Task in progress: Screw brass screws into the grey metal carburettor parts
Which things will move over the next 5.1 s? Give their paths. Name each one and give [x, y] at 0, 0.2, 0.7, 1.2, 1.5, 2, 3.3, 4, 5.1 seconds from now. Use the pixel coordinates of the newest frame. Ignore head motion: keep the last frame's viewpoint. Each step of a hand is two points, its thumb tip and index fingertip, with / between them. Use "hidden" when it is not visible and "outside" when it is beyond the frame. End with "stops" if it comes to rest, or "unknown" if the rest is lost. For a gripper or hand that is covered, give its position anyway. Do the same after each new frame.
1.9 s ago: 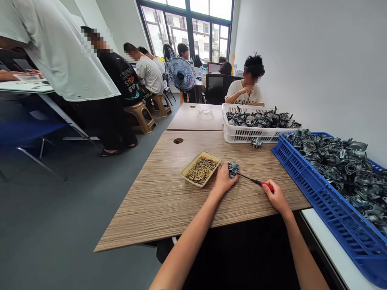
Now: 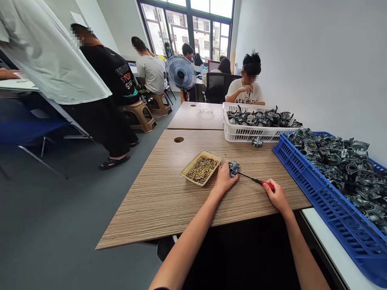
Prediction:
red-handled screwdriver: [262, 182] [262, 182] [262, 183] [261, 183] [262, 182] [264, 181] [259, 180] stops
grey metal carburettor part: [234, 168] [234, 168] [234, 168] [234, 168] [234, 168] [235, 168] [239, 172] [241, 176] [242, 178]
left hand: [237, 174]/[233, 163] [237, 174]/[233, 163] [237, 174]/[234, 163] [237, 174]/[234, 163] [237, 174]/[234, 163] [237, 174]/[234, 162] [241, 178]/[238, 167] [241, 182]/[244, 167] [237, 168]/[237, 171]
right hand: [264, 183]/[266, 189] [264, 183]/[266, 189] [264, 183]/[266, 190] [264, 182]/[267, 191] [264, 182]/[267, 191] [268, 180]/[269, 190] [262, 184]/[264, 183] [249, 182]/[250, 169] [236, 180]/[240, 173]

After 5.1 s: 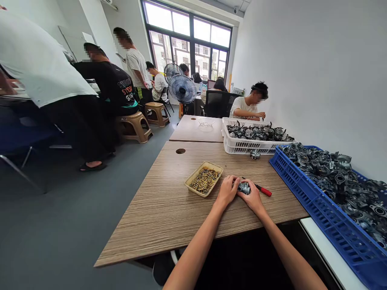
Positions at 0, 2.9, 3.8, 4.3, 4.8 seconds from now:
left hand: [238, 178]/[239, 182] [238, 187]/[234, 193] stops
right hand: [238, 190]/[241, 183] outside [340, 203]/[349, 207] [340, 206]/[344, 205] [339, 185]/[340, 182]

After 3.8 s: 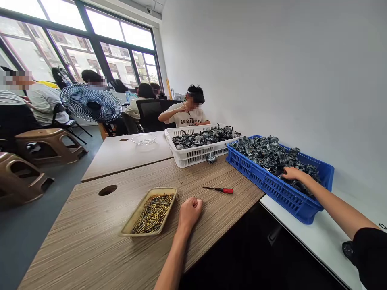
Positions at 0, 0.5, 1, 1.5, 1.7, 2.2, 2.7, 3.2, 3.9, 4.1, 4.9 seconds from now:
grey metal carburettor part: hidden hidden [278, 157] [224, 182] [213, 194] [206, 193] [203, 192] stops
left hand: [199, 199]/[194, 208] [199, 199]/[195, 209] [199, 198]/[196, 208] [198, 195]/[197, 205] [194, 191]/[198, 197] [197, 191]/[199, 188] [191, 191]/[194, 189] [199, 193]/[196, 190] [153, 216]/[156, 217] [157, 214]/[158, 216] [155, 218]/[161, 219]
right hand: [281, 172]/[286, 173] [282, 174]/[284, 173] [276, 160]/[276, 157] [225, 181]/[226, 179] [213, 190]/[213, 187] [199, 186]/[204, 182] [224, 193]/[225, 188] [227, 192]/[226, 188] stops

